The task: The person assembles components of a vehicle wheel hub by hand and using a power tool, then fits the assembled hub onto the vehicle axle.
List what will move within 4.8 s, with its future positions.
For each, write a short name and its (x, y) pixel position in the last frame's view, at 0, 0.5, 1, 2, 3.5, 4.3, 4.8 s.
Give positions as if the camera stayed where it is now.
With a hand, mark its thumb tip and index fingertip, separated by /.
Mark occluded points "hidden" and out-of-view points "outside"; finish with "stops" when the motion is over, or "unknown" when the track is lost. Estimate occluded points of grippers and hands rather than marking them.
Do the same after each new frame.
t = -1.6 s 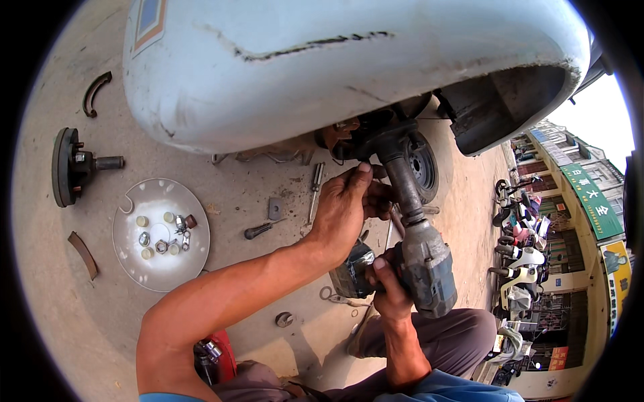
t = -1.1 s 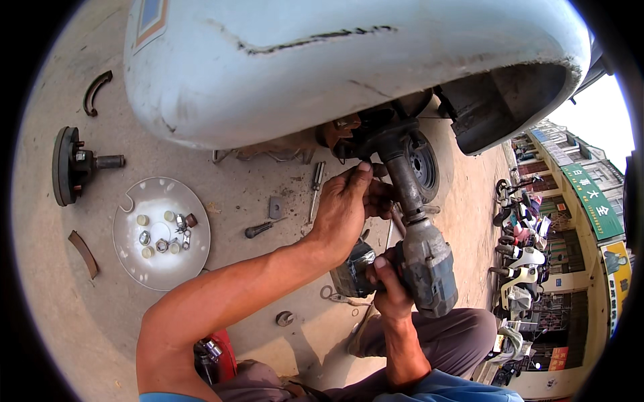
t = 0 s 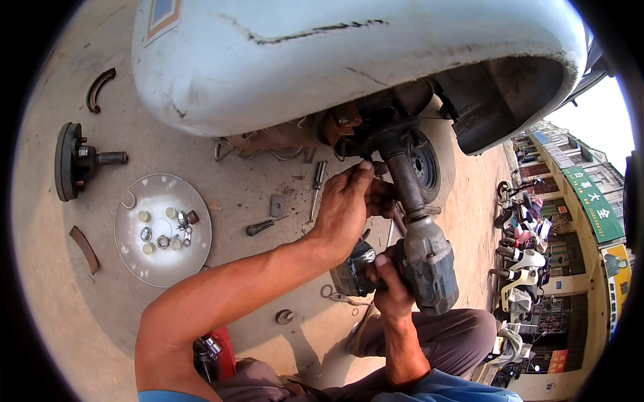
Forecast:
left hand: (369, 160)/(386, 178) (369, 161)/(383, 177) (373, 160)/(380, 174) (377, 158)/(384, 174) (421, 282)/(416, 240) (410, 304)/(409, 246) (411, 305)/(412, 248)
right hand: (382, 255)/(382, 267) (380, 256)/(382, 258) (377, 259)/(385, 256) (377, 260)/(388, 257) (387, 269)/(388, 238) (390, 269)/(390, 242) (388, 268)/(389, 244)

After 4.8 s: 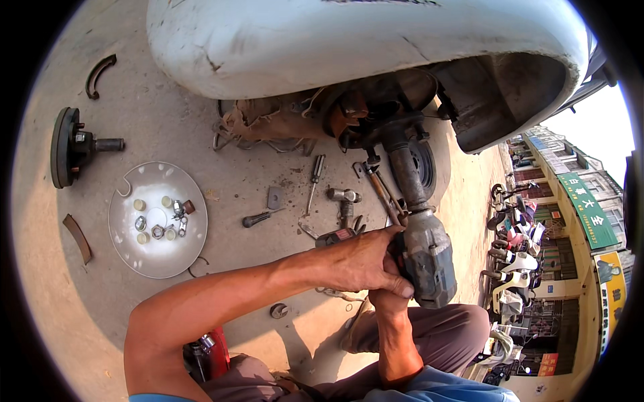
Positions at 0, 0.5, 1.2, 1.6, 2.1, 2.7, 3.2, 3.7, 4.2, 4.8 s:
left hand: (409, 299)/(409, 242) (413, 301)/(410, 239) (407, 295)/(406, 238) (409, 295)/(411, 238) (410, 298)/(408, 235) (407, 296)/(404, 227) (407, 295)/(409, 230) stops
right hand: (385, 263)/(386, 239) (385, 261)/(386, 235) (388, 261)/(384, 235) (398, 261)/(390, 232) (397, 263)/(387, 238) (404, 261)/(391, 232) (400, 261)/(391, 232) (392, 260)/(388, 232) (394, 260)/(388, 232) (399, 262)/(387, 235)

